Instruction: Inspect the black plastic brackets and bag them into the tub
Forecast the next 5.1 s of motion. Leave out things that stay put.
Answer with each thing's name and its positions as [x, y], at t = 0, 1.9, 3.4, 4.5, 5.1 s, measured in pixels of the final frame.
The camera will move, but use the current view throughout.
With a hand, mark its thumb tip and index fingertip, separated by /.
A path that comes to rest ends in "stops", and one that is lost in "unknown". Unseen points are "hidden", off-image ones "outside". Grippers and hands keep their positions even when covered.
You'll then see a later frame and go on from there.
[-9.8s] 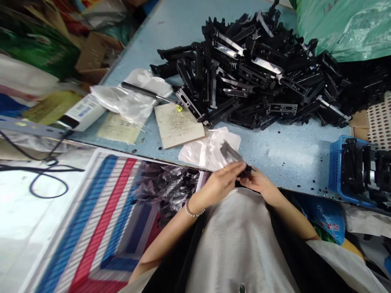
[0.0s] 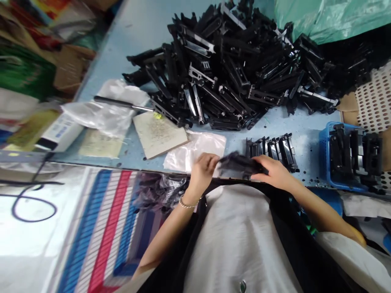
black plastic bracket: [265, 148] [265, 148] [265, 148] [259, 156] [224, 165]
black plastic bracket: [252, 149] [251, 157] [221, 165] hidden hidden
black plastic bracket: [240, 166] [133, 201] hidden hidden hidden
clear plastic bag: [209, 153] [138, 201] hidden hidden hidden
left hand: [223, 158]/[223, 162] [129, 193]/[135, 193] [200, 166]/[209, 152] [207, 161]/[205, 161] [200, 155]/[207, 152]
right hand: [249, 175]/[247, 162] [251, 166]/[257, 163] [224, 171]/[226, 172] [263, 147]/[253, 145] [231, 176]/[235, 179]

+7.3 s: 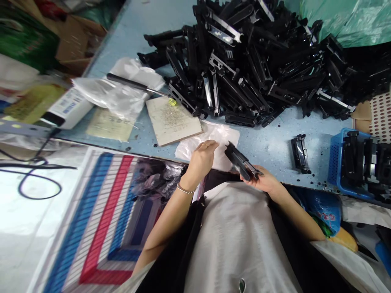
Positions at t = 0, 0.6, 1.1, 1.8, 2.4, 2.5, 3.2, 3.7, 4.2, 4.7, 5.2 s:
black plastic bracket: [300, 154] [300, 154] [300, 154] [299, 146] [291, 161] [293, 163] [240, 162] [237, 153] [247, 149] [239, 152] [231, 156]
black plastic bracket: [242, 162] [235, 151] [243, 157] [150, 190] hidden hidden hidden hidden hidden hidden hidden
clear plastic bag: [222, 144] [233, 149] [237, 153] [152, 186] hidden hidden hidden hidden hidden hidden hidden
clear plastic bag: hidden hidden hidden [218, 145] [219, 145] [220, 145] [220, 144] [220, 145] [220, 143] [223, 145] [227, 148]
left hand: [213, 150]/[222, 146] [236, 185]/[251, 170] [238, 179]/[239, 174] [155, 189]/[152, 187] [225, 151]/[225, 154] [223, 151]/[222, 154] [210, 150]/[218, 147] [208, 146]/[213, 140] [215, 157]/[218, 155] [230, 162]/[229, 166] [224, 166]/[222, 152]
right hand: [245, 167]/[242, 171] [239, 166]/[238, 168] [244, 164]/[242, 164] [292, 145]/[296, 137] [289, 164]/[300, 163] [292, 168]/[298, 170] [246, 169]/[242, 169] [242, 160]/[232, 160] [247, 158]/[239, 158] [245, 161]/[240, 162] [238, 168]/[243, 147]

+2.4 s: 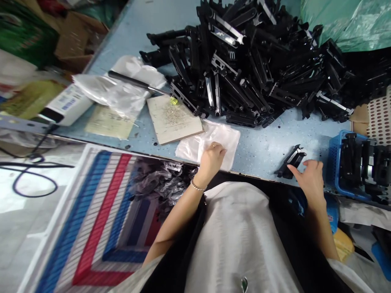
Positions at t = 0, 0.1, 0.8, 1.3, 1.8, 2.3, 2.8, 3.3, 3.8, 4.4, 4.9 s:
black plastic bracket: [290, 162] [293, 164] [242, 162] [238, 153] [248, 149] [241, 151] [233, 155] [233, 151] [167, 206] hidden hidden
black plastic bracket: hidden hidden hidden hidden hidden hidden hidden hidden hidden [239, 106] [252, 145]
clear plastic bag: [220, 145] [220, 145] [220, 144] [220, 145] [221, 144] [224, 145] [228, 148] [232, 150] [180, 200] hidden hidden
left hand: [226, 151]/[226, 155] [223, 151]/[223, 154] [211, 150]/[219, 147] [208, 146]/[214, 140] [216, 157]/[219, 155] [231, 162]/[230, 166] [225, 166]/[223, 152] [241, 189]/[242, 176] [158, 197]/[159, 195] [201, 181]/[203, 178] [256, 151]/[252, 148]
right hand: [289, 165]/[299, 164] [291, 169]/[298, 171] [246, 169]/[242, 170] [242, 161]/[232, 160] [248, 158]/[240, 158] [245, 162]/[241, 163] [239, 168]/[244, 147] [240, 166]/[240, 153] [229, 164]/[226, 167] [245, 115]/[244, 109] [263, 148]/[261, 145]

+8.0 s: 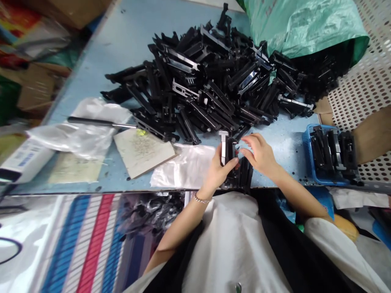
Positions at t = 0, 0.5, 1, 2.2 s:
black plastic bracket: [227, 151] [217, 153] [224, 166] hidden
black plastic bracket: hidden hidden [223, 122] [219, 157]
left hand: [239, 158]/[231, 145] [224, 149]/[218, 140] [224, 162]/[221, 155] [223, 153]/[224, 151]
right hand: [240, 148]/[238, 143] [227, 174]/[233, 173] [225, 133]/[229, 128] [223, 185]/[229, 179]

